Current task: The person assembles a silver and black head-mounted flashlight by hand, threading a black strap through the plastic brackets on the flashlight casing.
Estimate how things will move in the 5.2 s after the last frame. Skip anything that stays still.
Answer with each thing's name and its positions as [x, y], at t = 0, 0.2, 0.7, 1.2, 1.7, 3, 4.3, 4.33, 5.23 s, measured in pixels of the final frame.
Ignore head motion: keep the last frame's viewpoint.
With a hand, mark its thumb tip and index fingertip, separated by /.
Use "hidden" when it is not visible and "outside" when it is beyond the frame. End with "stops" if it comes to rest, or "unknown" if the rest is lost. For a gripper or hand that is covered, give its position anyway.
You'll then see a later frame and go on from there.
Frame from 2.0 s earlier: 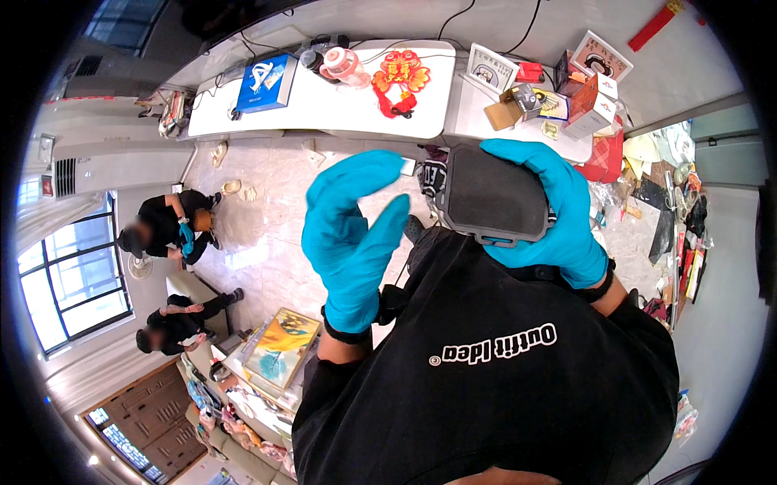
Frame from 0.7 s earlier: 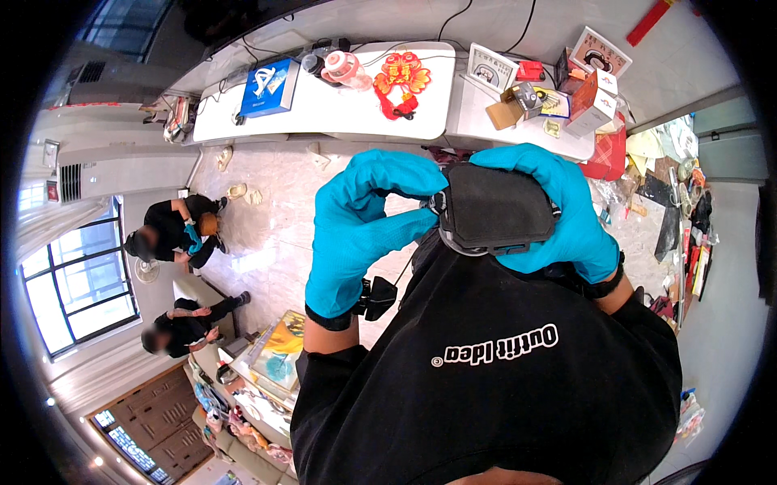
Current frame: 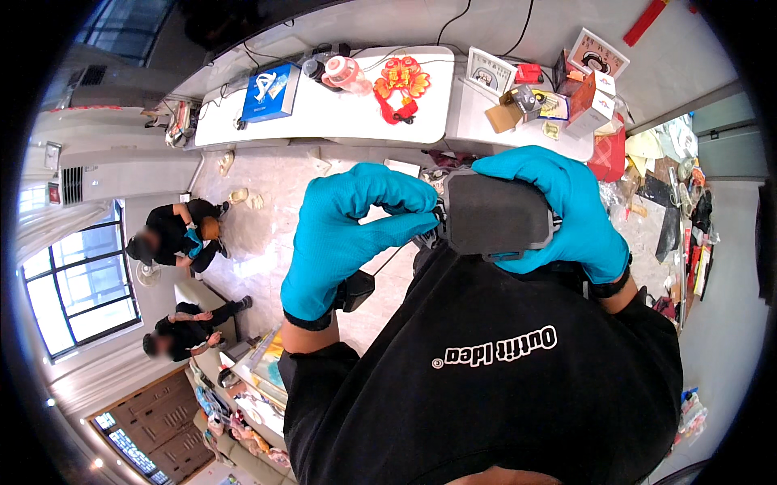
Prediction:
silver and black headlamp: [498, 215] [501, 214] [499, 213] [487, 204] [483, 230] [489, 205] [479, 182] [477, 189] [503, 210]
black strap with white lettering: [437, 216] [444, 219] [441, 215] [435, 191] [425, 223] [430, 192] [430, 160] [428, 168] [448, 201]
left hand: [423, 217]/[424, 198] [428, 220]/[431, 196] [430, 218]/[431, 176] [434, 198]/[449, 156] [424, 234]/[451, 180] [432, 201]/[450, 158] [379, 196]/[342, 144] [357, 197]/[325, 148] [342, 168]/[356, 202]
right hand: [499, 261]/[482, 171] [504, 261]/[486, 167] [501, 259]/[485, 168] [490, 238]/[483, 161] [485, 269]/[474, 191] [486, 241]/[476, 166] [488, 212]/[477, 127] [492, 213]/[478, 131] [524, 238]/[492, 149]

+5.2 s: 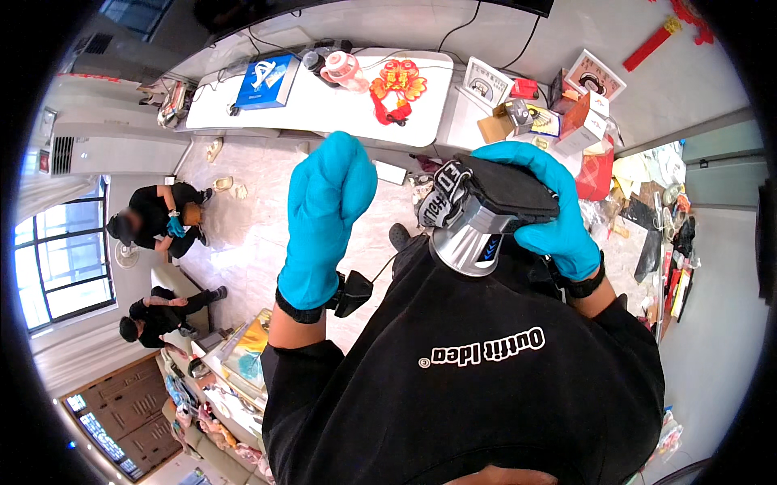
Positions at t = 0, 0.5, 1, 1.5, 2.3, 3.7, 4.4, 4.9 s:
silver and black headlamp: [494, 209] [495, 205] [492, 201] [494, 199] [500, 197] [524, 175] [546, 166] [540, 168]
black strap with white lettering: [442, 195] [445, 190] [442, 176] [442, 168] [442, 175] [458, 175] [502, 131] [500, 128]
left hand: [343, 152]/[351, 188] [428, 185]/[424, 133] [441, 194]/[454, 143] [443, 183]/[459, 136] [437, 192]/[460, 147] [481, 143]/[493, 115] [483, 173]/[493, 153] [473, 154]/[479, 132]
right hand: [514, 237]/[488, 150] [507, 232]/[488, 150] [499, 231]/[484, 152] [506, 226]/[485, 147] [500, 236]/[489, 152] [521, 187]/[527, 121] [530, 198]/[542, 115] [520, 207]/[540, 120]

